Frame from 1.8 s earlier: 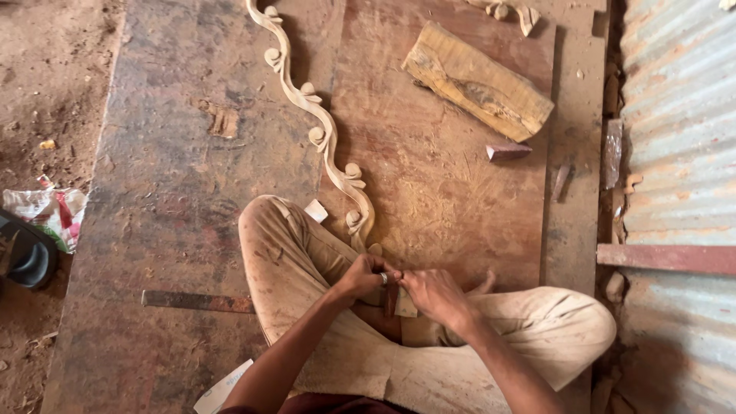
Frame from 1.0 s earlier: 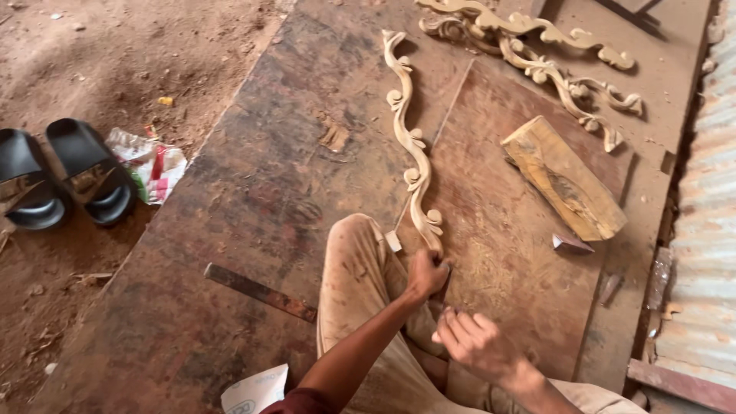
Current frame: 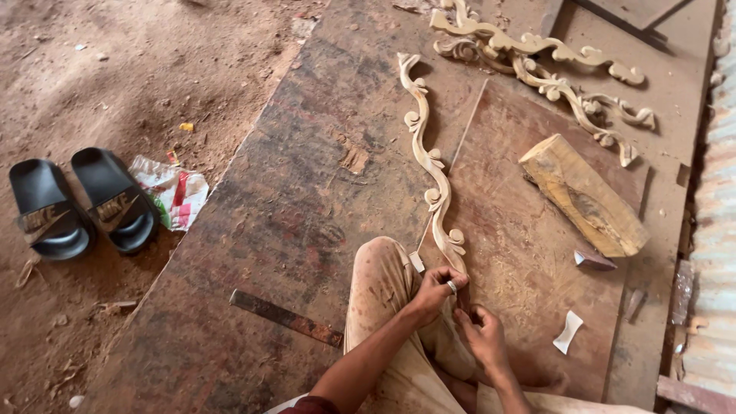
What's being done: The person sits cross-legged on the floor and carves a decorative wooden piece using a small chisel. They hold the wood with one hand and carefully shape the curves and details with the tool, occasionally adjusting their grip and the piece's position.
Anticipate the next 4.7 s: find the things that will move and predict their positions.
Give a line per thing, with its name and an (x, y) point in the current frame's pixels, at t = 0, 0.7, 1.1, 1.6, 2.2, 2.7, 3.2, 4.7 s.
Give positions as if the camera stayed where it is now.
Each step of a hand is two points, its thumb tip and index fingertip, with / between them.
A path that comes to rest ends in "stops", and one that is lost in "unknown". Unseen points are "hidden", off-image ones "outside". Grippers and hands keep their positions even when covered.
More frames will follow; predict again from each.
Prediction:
folded brown sandpaper strip: (462, 299) (460, 297) (481, 313) (488, 315) (491, 318) (485, 309) (474, 319) (475, 307)
left hand: (467, 276)/(466, 278) (468, 293)/(464, 277) (486, 326)/(480, 311) (496, 309)/(490, 304) (497, 318)/(488, 311) (483, 283)/(459, 252) (470, 290)/(461, 257) (489, 291)/(485, 278)
right hand: (459, 312)/(457, 315) (461, 301)/(456, 305) (479, 331)/(478, 326) (484, 328)/(482, 323) (485, 325)/(481, 333) (484, 318)/(479, 324) (472, 314)/(463, 318) (472, 315)/(469, 324)

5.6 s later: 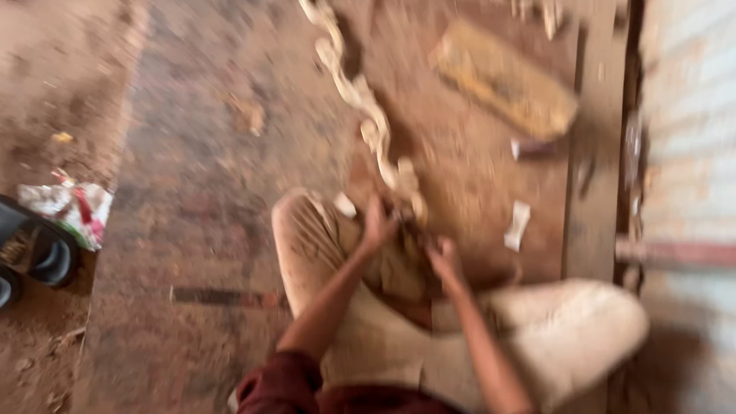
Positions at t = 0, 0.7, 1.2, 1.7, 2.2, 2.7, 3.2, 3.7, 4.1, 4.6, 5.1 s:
long carved wooden vine scroll: (379, 121) (398, 122) (400, 132) (399, 129) (400, 125) (399, 122) (400, 126) (395, 121) (394, 120) (388, 121) (384, 118)
folded brown sandpaper strip: (416, 232) (441, 234) (430, 227) (428, 222) hidden hidden hidden hidden hidden (409, 196) hidden
left hand: (406, 200)/(395, 186) (406, 197)/(404, 157) (399, 191)/(395, 137) (402, 189)/(403, 133) (401, 179)/(412, 128) (404, 181)/(412, 129) (396, 177)/(408, 137) (387, 161)/(400, 124) (394, 184)/(399, 130) (392, 180)/(406, 127) (392, 179)/(404, 122)
right hand: (423, 235)/(421, 245) (437, 242)/(442, 239) (430, 227)/(433, 223) (414, 215)/(429, 220) (409, 206)/(431, 218) stops

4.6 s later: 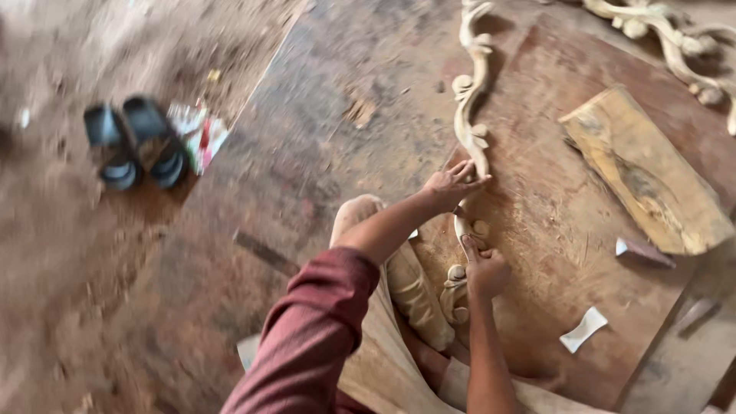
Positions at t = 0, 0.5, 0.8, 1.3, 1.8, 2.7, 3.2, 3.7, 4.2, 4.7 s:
folded brown sandpaper strip: (471, 244) hidden hidden hidden (467, 244) (471, 260) (473, 270) (469, 256) (466, 242) hidden
left hand: (461, 223)/(498, 177) (461, 222)/(498, 172) (461, 221)/(498, 172) (457, 221)/(490, 176) (452, 220)/(485, 175) (458, 196)/(486, 179) (456, 208)/(486, 180) (451, 202)/(484, 181) (451, 199)/(483, 181) (453, 204)/(490, 178)

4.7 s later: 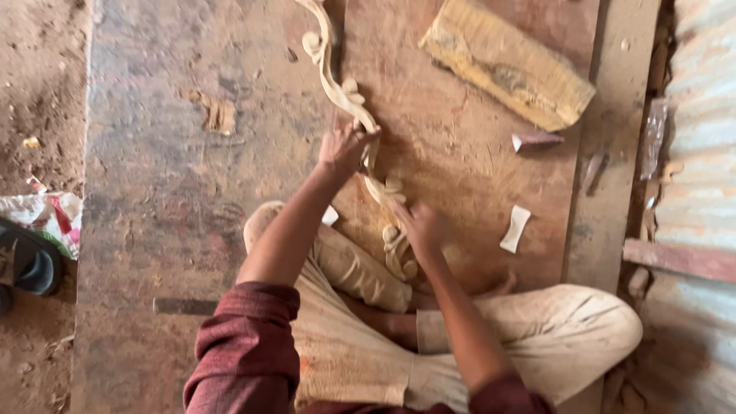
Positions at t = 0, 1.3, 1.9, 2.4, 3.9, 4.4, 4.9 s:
long carved wooden vine scroll: (371, 127) (372, 126) (371, 124) (372, 126) (370, 128) (377, 145) (389, 176)
folded brown sandpaper strip: hidden hidden (384, 191) hidden (402, 223) (420, 231) (420, 229)
left hand: (365, 165)/(387, 124) (363, 149)/(383, 129) (366, 139)/(382, 121) (366, 150)/(383, 128) (364, 141)/(381, 128) (374, 180)/(376, 133) (381, 181)/(375, 144)
right hand: (386, 198)/(408, 214) (363, 180)/(386, 195) (363, 168)/(388, 177) (361, 172)/(388, 183) (398, 221)/(419, 236) (420, 234)/(421, 229) (420, 239)/(416, 224)

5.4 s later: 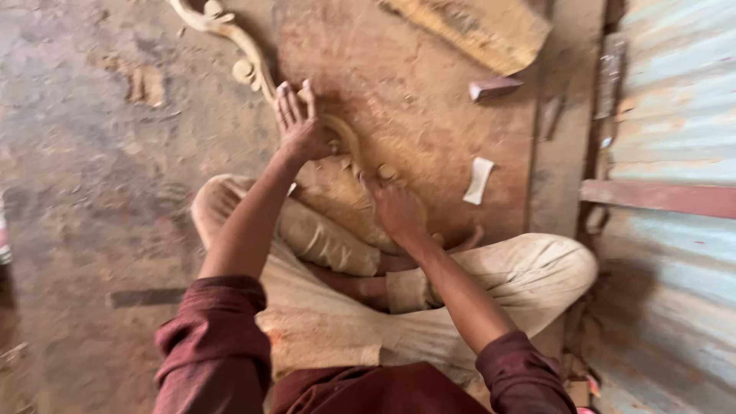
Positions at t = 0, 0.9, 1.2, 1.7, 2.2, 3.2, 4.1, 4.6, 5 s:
long carved wooden vine scroll: (347, 133) (344, 126) (343, 127) (343, 126) (343, 127) (338, 125) (329, 123) stops
folded brown sandpaper strip: (369, 182) (357, 158) hidden hidden hidden (371, 177) hidden hidden hidden
left hand: (348, 149)/(304, 74) (347, 140)/(307, 73) (343, 140)/(305, 73) (344, 140)/(307, 72) (344, 138)/(306, 69) (319, 134)/(301, 87) (80, 402)/(69, 413) (95, 394)/(75, 406) (92, 393)/(68, 406)
right hand: (377, 205)/(365, 177) (372, 180)/(362, 164) (372, 181)/(361, 160) (369, 182)/(360, 155) (371, 176)/(361, 148) (371, 183)/(370, 172) (349, 175)/(356, 159) (326, 179)/(336, 159) (327, 174)/(335, 150)

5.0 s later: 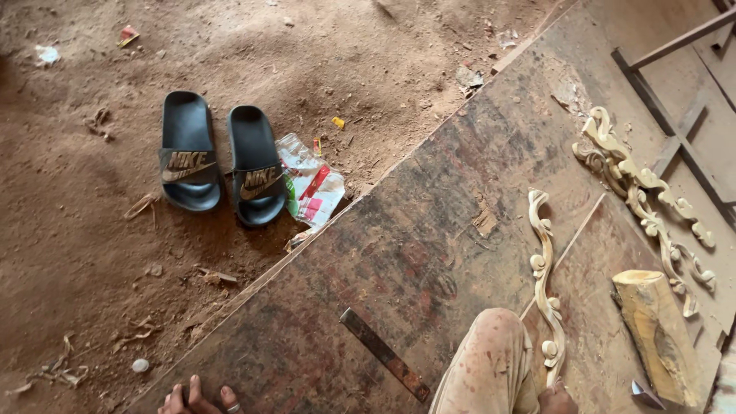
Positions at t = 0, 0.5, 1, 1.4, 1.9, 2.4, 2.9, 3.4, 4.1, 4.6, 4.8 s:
long carved wooden vine scroll: (558, 331) (558, 331) (558, 331) (558, 331) (551, 335) (547, 329) (557, 335) (555, 340) stops
folded brown sandpaper strip: hidden hidden hidden (567, 402) (557, 370) (555, 368) (554, 365) (553, 363) (563, 357) (559, 394) (567, 356)
right hand: (543, 372)/(555, 360) (552, 382)/(554, 381) (554, 403)/(556, 391) (565, 411)/(565, 397) (551, 389)/(553, 370) (554, 374)/(560, 357) (553, 381)/(559, 365) (548, 386)/(551, 372) (555, 382)/(561, 365) (554, 389)/(567, 365) (556, 378)/(567, 362)

